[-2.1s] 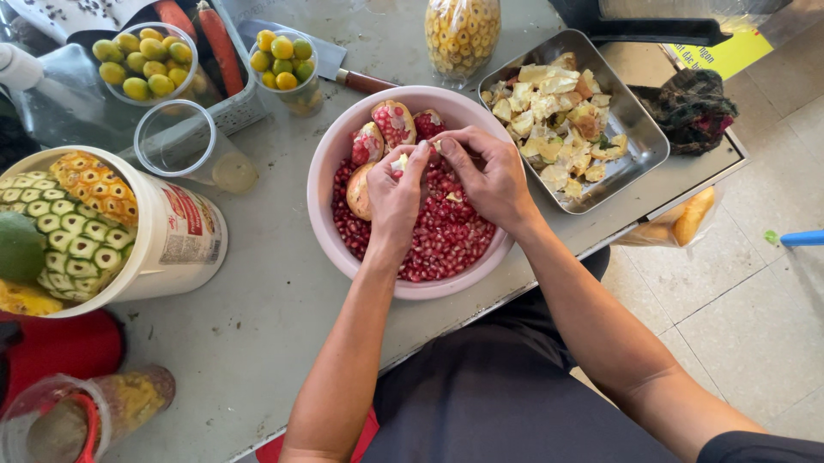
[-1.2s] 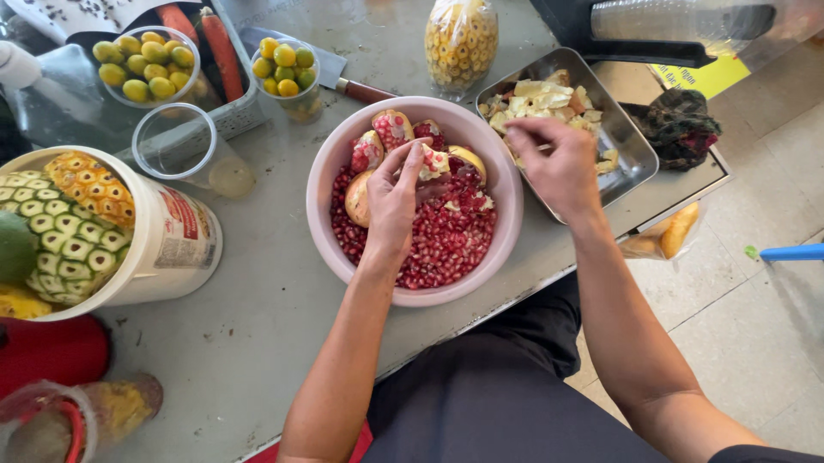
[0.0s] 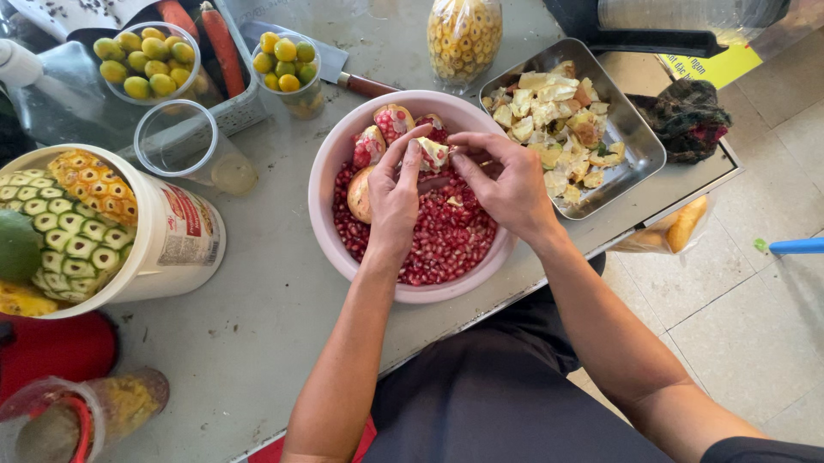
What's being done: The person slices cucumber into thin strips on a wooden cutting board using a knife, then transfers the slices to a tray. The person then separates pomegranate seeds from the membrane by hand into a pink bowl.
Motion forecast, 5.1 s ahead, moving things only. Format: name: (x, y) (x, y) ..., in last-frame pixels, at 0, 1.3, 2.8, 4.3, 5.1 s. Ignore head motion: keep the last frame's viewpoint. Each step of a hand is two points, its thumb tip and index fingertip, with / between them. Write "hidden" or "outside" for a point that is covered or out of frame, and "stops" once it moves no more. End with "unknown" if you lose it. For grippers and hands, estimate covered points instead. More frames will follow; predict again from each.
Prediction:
small pomegranate chunk with pale rind: (431, 154) (456, 160) (659, 101) (479, 139) (417, 128)
pale pomegranate membrane piece: hidden hidden hidden (506, 142) (451, 231)
left hand: (414, 144)/(431, 127) (455, 177)/(447, 150) (598, 92)/(585, 92) (464, 154)/(475, 123) (408, 145)/(406, 120)
right hand: (457, 160)/(451, 141) (465, 168)/(459, 148) (665, 123)/(671, 101) (519, 154)/(501, 137) (464, 239)/(445, 213)

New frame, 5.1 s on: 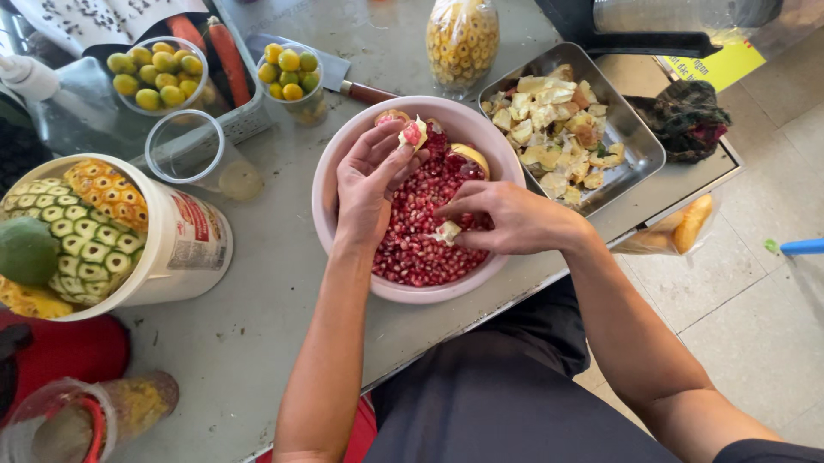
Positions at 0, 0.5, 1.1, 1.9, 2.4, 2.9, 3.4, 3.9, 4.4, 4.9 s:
small pomegranate chunk with pale rind: (412, 134) (423, 153) (425, 160) (426, 157) (430, 153) (438, 148) (439, 152) (441, 152) (439, 152) (549, 120)
left hand: (403, 150)/(401, 126) (427, 166)/(424, 140) (429, 172)/(427, 144) (427, 175)/(425, 146) (430, 167)/(422, 146) (435, 166)/(427, 146) (436, 170)/(428, 148) (437, 173)/(431, 155) (433, 170)/(428, 151) (526, 116)/(526, 106)
right hand: (460, 241)/(442, 216) (432, 154)/(433, 138) (441, 151)/(438, 148) (444, 147)/(440, 140) (445, 151)/(437, 139) (448, 153)/(444, 138) (452, 156)/(446, 142) (451, 159)/(446, 143) (448, 163)/(444, 138) (569, 126)/(567, 105)

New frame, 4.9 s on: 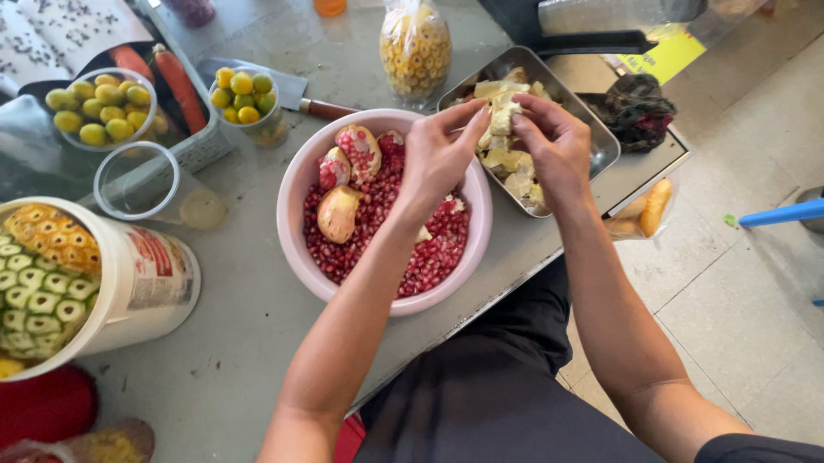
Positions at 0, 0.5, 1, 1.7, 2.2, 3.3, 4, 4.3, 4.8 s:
pale pomegranate membrane piece: (424, 234) (424, 234) (420, 197) (420, 145) (419, 146) (408, 139) (411, 129) (482, 103) hidden
left hand: (481, 112)/(481, 102) (469, 76)/(469, 59) (407, 131)/(416, 140) (407, 146)/(412, 132) (408, 150)/(409, 137) (393, 139)/(399, 129) (396, 130)/(402, 119) (476, 112)/(469, 91) (431, 119)/(435, 82)
right hand: (524, 118)/(521, 98) (504, 128)/(504, 110) (427, 210)/(417, 191) (428, 154)/(425, 139) (429, 155)/(420, 139) (433, 163)/(421, 129) (444, 148)/(437, 132) (507, 115)/(508, 94) (527, 66)/(518, 43)

